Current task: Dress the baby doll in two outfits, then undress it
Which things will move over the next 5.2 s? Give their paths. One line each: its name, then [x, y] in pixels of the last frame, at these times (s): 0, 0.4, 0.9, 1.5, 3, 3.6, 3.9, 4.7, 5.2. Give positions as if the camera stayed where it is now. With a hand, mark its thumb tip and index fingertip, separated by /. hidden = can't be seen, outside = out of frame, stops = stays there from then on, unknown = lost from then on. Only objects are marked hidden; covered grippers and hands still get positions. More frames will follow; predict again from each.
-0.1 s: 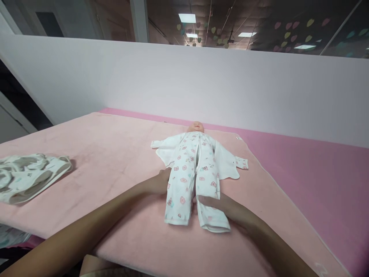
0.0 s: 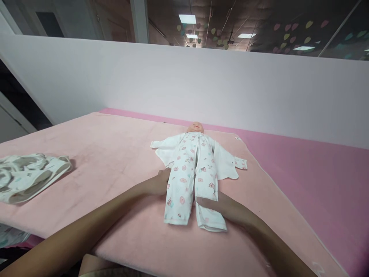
right hand: [199, 196]/[194, 185] [220, 180]/[220, 193] [218, 180]/[218, 185] [219, 179]/[220, 173] [205, 138]/[205, 150] [204, 139]/[201, 145] [204, 139]/[200, 144] [204, 137]/[197, 142] [203, 136]/[195, 142]

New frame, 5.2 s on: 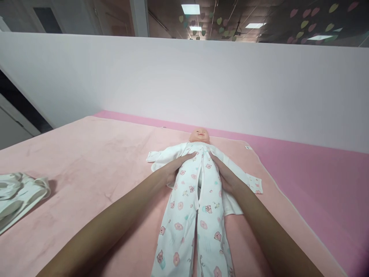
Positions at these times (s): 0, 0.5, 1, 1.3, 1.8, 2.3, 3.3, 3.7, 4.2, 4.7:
white printed baby pants: [195, 205] [198, 205] [195, 230] stops
white printed baby shirt: [201, 154] [201, 154] [201, 154] [199, 161] [200, 165] [197, 166] [201, 165] [202, 166] [197, 162] [201, 163]
left hand: [197, 154]/[199, 163] [197, 155]/[193, 160] [175, 152]/[172, 152] [158, 170]/[151, 170] [170, 157]/[173, 155] [169, 192]/[171, 181] [207, 179]/[197, 173] [198, 177]/[194, 179] [199, 188]/[195, 184] [189, 189]/[196, 186]

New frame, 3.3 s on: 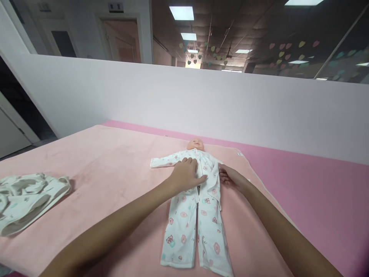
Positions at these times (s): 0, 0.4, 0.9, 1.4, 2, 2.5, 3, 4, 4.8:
left hand: [204, 176]/[196, 171] [197, 175]/[194, 176] [198, 183]/[195, 179] [190, 185]/[196, 182] [166, 188]/[167, 185] [165, 194]/[169, 190] [191, 185]/[190, 182] [195, 167]/[194, 166] [195, 168]/[196, 169]
right hand: [217, 162]/[219, 171] [207, 153]/[213, 157] [202, 161]/[203, 156] [206, 187]/[199, 179] [219, 199]/[219, 198] [223, 199]/[227, 204] [200, 192]/[204, 188] [202, 168]/[205, 174] [200, 167]/[200, 167]

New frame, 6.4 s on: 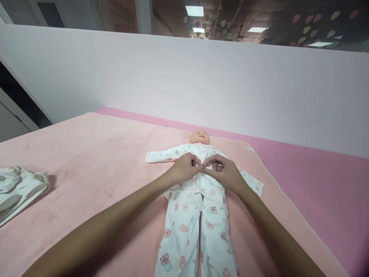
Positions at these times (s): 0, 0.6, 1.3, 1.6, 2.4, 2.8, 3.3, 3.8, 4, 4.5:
left hand: [205, 167]/[199, 169] [204, 167]/[198, 168] [202, 151]/[200, 152] [204, 152]/[199, 155] [205, 152]/[200, 155] [202, 154]/[199, 155] [204, 153]/[199, 155] [208, 153]/[204, 156] [206, 152]/[201, 157] [206, 152]/[203, 155]
right hand: [203, 168]/[205, 165] [205, 166]/[206, 164] [207, 155]/[211, 158] [208, 150]/[212, 154] [207, 152]/[208, 151] [206, 151]/[210, 150] [206, 151]/[210, 147] [206, 153]/[209, 149] stops

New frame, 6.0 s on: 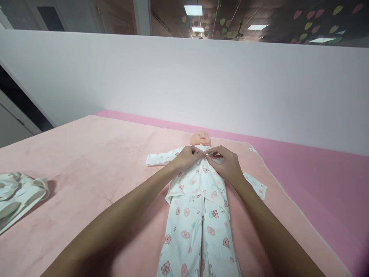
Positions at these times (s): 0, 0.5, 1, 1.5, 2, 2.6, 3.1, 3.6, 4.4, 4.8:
left hand: [207, 155]/[202, 158] [205, 155]/[196, 158] [202, 149]/[199, 149] [201, 142]/[202, 144] [204, 143]/[205, 146] [203, 144]/[205, 145] [204, 143]/[206, 147] [207, 147]/[205, 147] stops
right hand: [208, 156]/[207, 154] [207, 155]/[207, 154] [213, 148]/[211, 147] [209, 145]/[212, 146] [206, 144]/[207, 145] [206, 144]/[206, 144] [204, 147]/[204, 147] [204, 148]/[204, 148] [206, 150]/[204, 147] [208, 149]/[205, 147]

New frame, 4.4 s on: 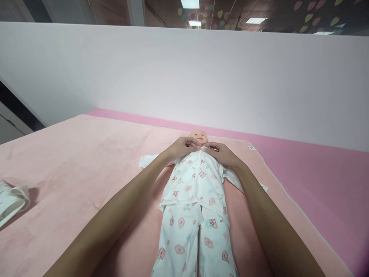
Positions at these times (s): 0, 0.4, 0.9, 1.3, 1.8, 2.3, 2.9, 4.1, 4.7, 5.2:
left hand: [201, 149]/[200, 147] [201, 148]/[201, 148] [200, 149]/[201, 149] [201, 148]/[201, 149] [201, 149]/[200, 149] [202, 147]/[198, 147] [194, 158]/[197, 153] [142, 156]/[143, 156] [160, 203]/[158, 195] [158, 205]/[150, 212]
right hand: [203, 150]/[201, 148] [205, 150]/[202, 148] [205, 149]/[205, 148] [205, 148]/[207, 145] [204, 149]/[208, 146] [204, 147]/[207, 146] [218, 162]/[214, 155] [263, 183]/[266, 185] [245, 222]/[242, 217] [232, 224]/[240, 240]

